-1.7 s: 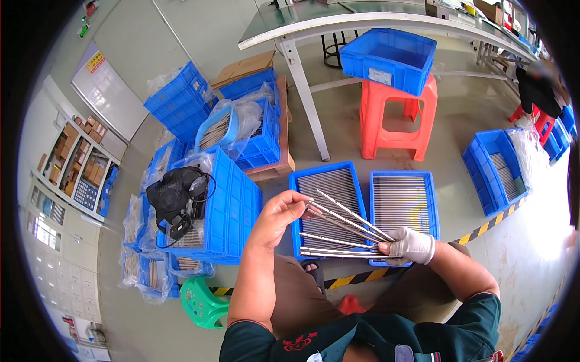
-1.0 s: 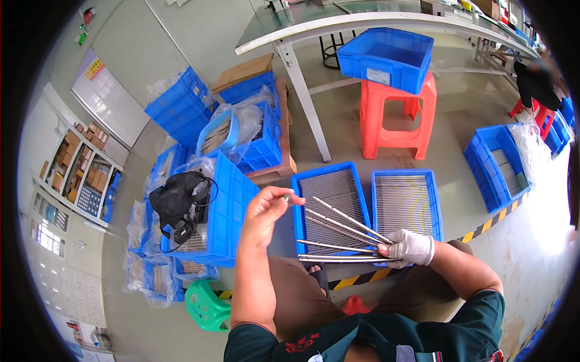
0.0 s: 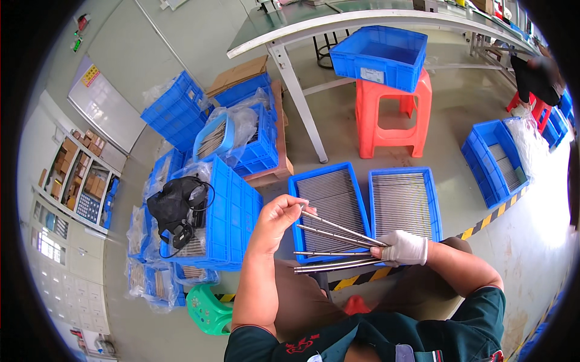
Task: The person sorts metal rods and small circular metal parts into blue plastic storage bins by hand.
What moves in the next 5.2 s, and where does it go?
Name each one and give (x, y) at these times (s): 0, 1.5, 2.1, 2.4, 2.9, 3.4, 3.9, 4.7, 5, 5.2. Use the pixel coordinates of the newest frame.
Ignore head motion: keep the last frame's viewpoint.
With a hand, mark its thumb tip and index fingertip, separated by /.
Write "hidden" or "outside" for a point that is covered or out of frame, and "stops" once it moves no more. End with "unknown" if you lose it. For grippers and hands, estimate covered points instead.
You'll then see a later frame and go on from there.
bundle of metal rods: (346, 244) (350, 217) (346, 216) (361, 189) (369, 186) (362, 193) (362, 194) (357, 199) (361, 197) (357, 201)
left hand: (300, 207)/(306, 203) (371, 221)/(372, 222) (361, 223)/(366, 207) (315, 215)/(315, 199) (298, 196)/(306, 194) (297, 198)/(312, 200) (305, 206)/(312, 203) (296, 203)/(302, 201) (298, 205)/(306, 207) (296, 205)/(303, 208)
right hand: (369, 250)/(377, 260) (358, 247)/(360, 234) (367, 248)/(365, 258) (378, 208)/(386, 212) (385, 211)/(387, 210) (386, 212)/(393, 209) (387, 214)/(397, 212) (381, 218)/(390, 214) (385, 213)/(395, 210) (384, 216)/(396, 213)

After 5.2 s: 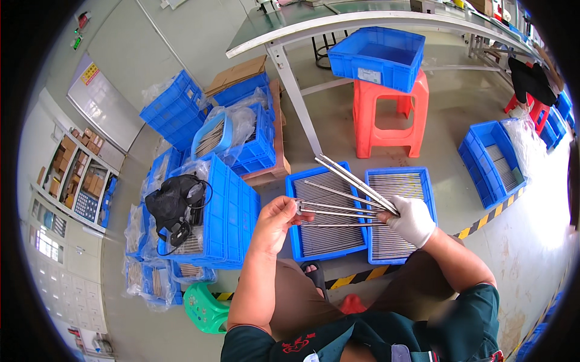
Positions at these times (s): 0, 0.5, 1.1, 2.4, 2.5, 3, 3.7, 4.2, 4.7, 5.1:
bundle of metal rods: (353, 199) (355, 199) (353, 198) (353, 201) (353, 201) (349, 212) (345, 219) (351, 210) (351, 214) (357, 211)
small round metal ring gauge: (298, 207) (302, 209) (313, 209) (300, 201) (300, 202) (290, 198) (310, 207) (292, 222) (299, 229) (273, 225)
left hand: (293, 202)/(299, 206) (301, 209)/(302, 206) (311, 212)/(310, 206) (299, 200)/(303, 199) (301, 201)/(304, 199) (283, 191)/(289, 194) (309, 207)/(312, 201) (305, 223)/(310, 218) (314, 231)/(317, 228) (289, 232)/(289, 233)
right hand: (380, 214)/(392, 211) (381, 216)/(393, 211) (376, 217)/(388, 212) (379, 216)/(394, 214) (377, 218)/(391, 216) (376, 224)/(382, 220) (373, 234)/(377, 232) (382, 225)/(388, 220) (382, 225)/(391, 221) (386, 223)/(394, 218)

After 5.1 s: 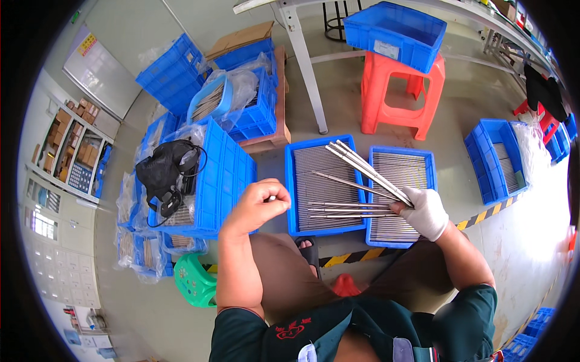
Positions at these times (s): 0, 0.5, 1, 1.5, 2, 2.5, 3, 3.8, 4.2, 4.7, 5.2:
bundle of metal rods: (362, 189) (360, 192) (351, 206) (347, 210) (346, 216) (342, 220) (340, 223) (339, 227) (338, 233) (350, 200) (372, 193)
small round metal ring gauge: (271, 198) (270, 178) (287, 170) (304, 172) (297, 173) (290, 175) (293, 184) (282, 177) (296, 186) (269, 163) (292, 164)
left hand: (288, 206)/(288, 207) (279, 187)/(281, 174) (281, 161)/(294, 165) (294, 167)/(310, 171) (308, 186)/(317, 179) (288, 173)/(296, 167) (295, 189)/(299, 177) (282, 177)/(287, 171) (299, 196)/(303, 183) (261, 156)/(275, 158) (347, 163)/(354, 162)
right hand: (392, 206)/(400, 202) (388, 210)/(393, 206) (381, 215)/(383, 228) (376, 228)/(375, 244) (376, 234)/(379, 248) (373, 232)/(377, 249) (370, 230)/(378, 247) (368, 237)/(377, 250) (366, 241)/(375, 253) (374, 230)/(382, 227) (391, 204)/(405, 197)

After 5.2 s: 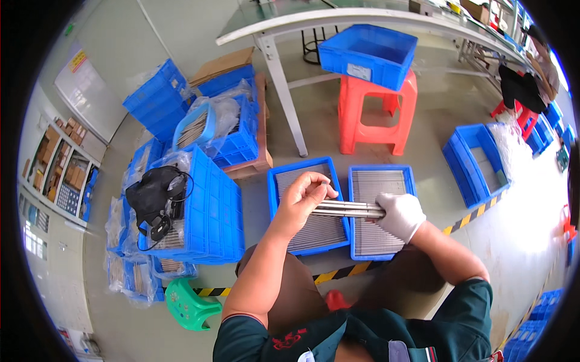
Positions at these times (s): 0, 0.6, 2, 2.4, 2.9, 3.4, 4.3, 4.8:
bundle of metal rods: (349, 209) (399, 198) (375, 182) (373, 181) (374, 180) (374, 180) hidden hidden
small round metal ring gauge: (272, 188) (301, 188) (301, 200) (302, 201) (302, 204) (303, 207) (273, 201) (243, 207)
left hand: (322, 183)/(329, 182) (294, 180)/(303, 180) (296, 193)/(301, 197) (298, 195)/(302, 199) unknown
right hand: (369, 218)/(382, 210) (410, 210)/(419, 206) (380, 188)/(377, 181) (375, 183)/(376, 176) (371, 186)/(375, 182) (390, 182)/(399, 179) (392, 183)/(399, 174) (328, 174)/(324, 169)

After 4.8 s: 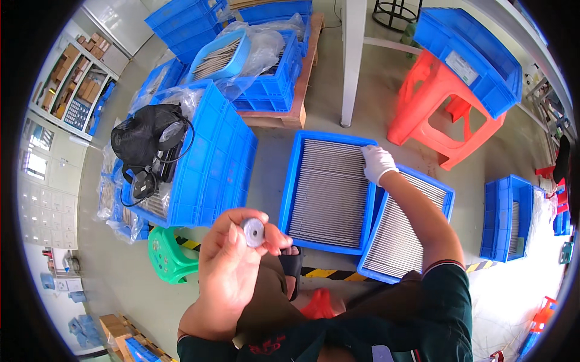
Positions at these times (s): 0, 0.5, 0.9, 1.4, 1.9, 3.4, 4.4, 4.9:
small round metal ring gauge: (254, 233) (231, 229) (232, 232) (236, 238) (239, 236) (344, 223) (325, 224) (322, 224)
bundle of metal rods: (337, 149) (330, 151) (330, 152) (328, 162) (328, 164) (422, 234) (389, 248) (385, 246)
left hand: (226, 226)/(262, 217) (205, 222)/(243, 221) (206, 228)/(243, 224) (212, 231)/(249, 226) (219, 228)/(252, 220) (345, 219)/(350, 213) (326, 235)/(330, 218) (301, 210)/(309, 198)
right hand: (370, 163)/(367, 154) (352, 160)/(353, 155) (354, 160)/(353, 158) (351, 167)/(351, 167) (340, 175)/(347, 174) (436, 253)/(443, 253) (401, 268)/(406, 263) (398, 266)/(401, 258)

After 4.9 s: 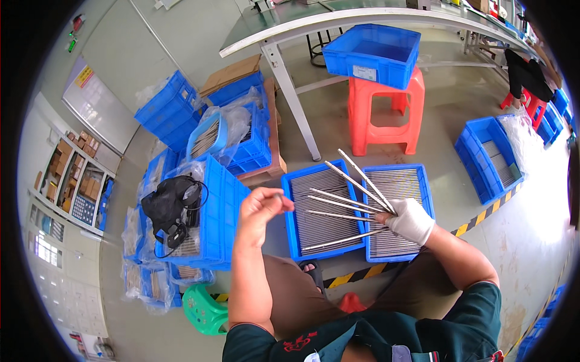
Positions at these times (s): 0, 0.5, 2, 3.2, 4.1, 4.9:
bundle of metal rods: (353, 207) (351, 208) (345, 224) (338, 253) (354, 208) (343, 226)
left hand: (285, 200)/(289, 195) (299, 204)/(306, 200) (301, 212)/(303, 204) (297, 205)/(305, 203) (293, 201)/(296, 197) (356, 215)/(350, 205)
right hand: (375, 220)/(378, 217) (374, 217)/(383, 217) (369, 227)/(376, 227) (360, 254)/(369, 256) (367, 235)/(373, 240) (365, 235)/(350, 257)

